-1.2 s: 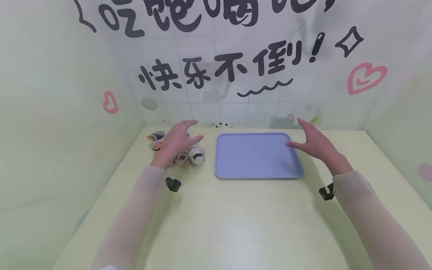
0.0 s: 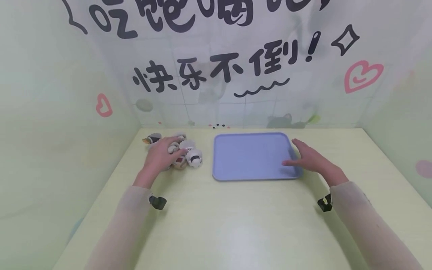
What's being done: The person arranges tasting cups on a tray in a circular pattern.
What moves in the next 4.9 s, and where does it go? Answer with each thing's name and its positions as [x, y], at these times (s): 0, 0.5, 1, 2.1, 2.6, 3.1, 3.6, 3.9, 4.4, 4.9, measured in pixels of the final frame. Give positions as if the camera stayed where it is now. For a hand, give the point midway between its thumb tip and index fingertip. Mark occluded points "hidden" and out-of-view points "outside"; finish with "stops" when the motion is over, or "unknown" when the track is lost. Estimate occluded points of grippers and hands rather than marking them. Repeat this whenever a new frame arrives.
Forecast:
left hand: [178, 144] [172, 146] [161, 149] [152, 152] [153, 156] [153, 158] [154, 159] [154, 159] [152, 157] [150, 154]
right hand: [281, 151] [281, 157] [281, 161] [276, 162] stops

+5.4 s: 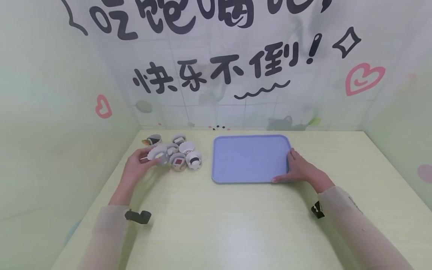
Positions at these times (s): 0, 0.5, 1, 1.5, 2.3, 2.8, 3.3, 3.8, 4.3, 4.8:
clear tasting cup with pale yellow sample: [159, 154] [160, 154] [165, 154] [171, 152] [185, 148] [200, 147] [217, 145] [226, 143] [236, 141] [240, 140]
left hand: [149, 153] [151, 152] [155, 151] [161, 150] [176, 147] [192, 144] [208, 144] [219, 141] [229, 140] [233, 139]

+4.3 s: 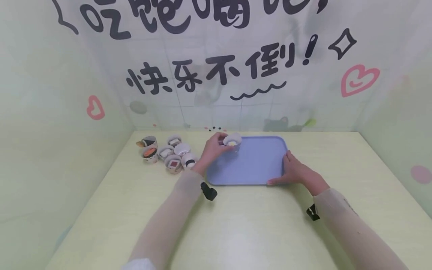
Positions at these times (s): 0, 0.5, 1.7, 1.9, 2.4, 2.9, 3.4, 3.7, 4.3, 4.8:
clear tasting cup with pale yellow sample: [232, 143] [237, 141] [242, 141] stops
left hand: [225, 142] [229, 140] [235, 140] [235, 140] [235, 139] [236, 139] [235, 136] [232, 133] [228, 131] [227, 133]

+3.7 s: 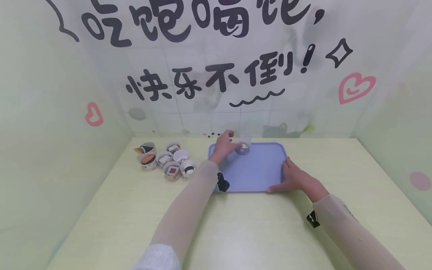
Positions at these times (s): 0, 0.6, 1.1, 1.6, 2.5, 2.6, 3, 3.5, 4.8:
left hand: [231, 138] [227, 137] [227, 139] [221, 142] [200, 149] [197, 149] [188, 153] [181, 157] [166, 163]

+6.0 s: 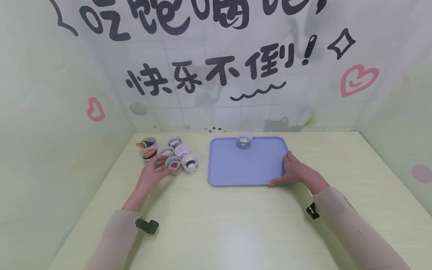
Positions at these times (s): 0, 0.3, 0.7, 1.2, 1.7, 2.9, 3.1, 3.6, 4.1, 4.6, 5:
clear tasting cup with red square sample: [173, 165] [174, 165] [174, 165] [173, 164] [174, 164] [171, 165] [171, 164] [170, 163] [168, 160] stops

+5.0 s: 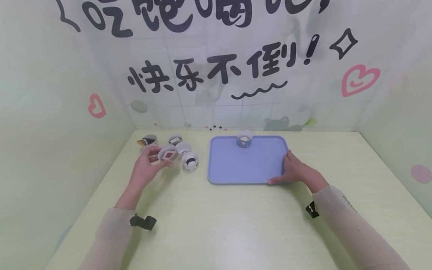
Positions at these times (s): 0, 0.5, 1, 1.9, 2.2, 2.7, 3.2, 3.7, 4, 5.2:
clear tasting cup with red square sample: [168, 154] [170, 155] [174, 154] [180, 151] [185, 151] [192, 151] [198, 151] [204, 151] [206, 151] [220, 149]
left hand: [159, 154] [161, 154] [165, 154] [170, 150] [175, 149] [182, 149] [189, 150] [195, 149] [197, 149] [211, 147]

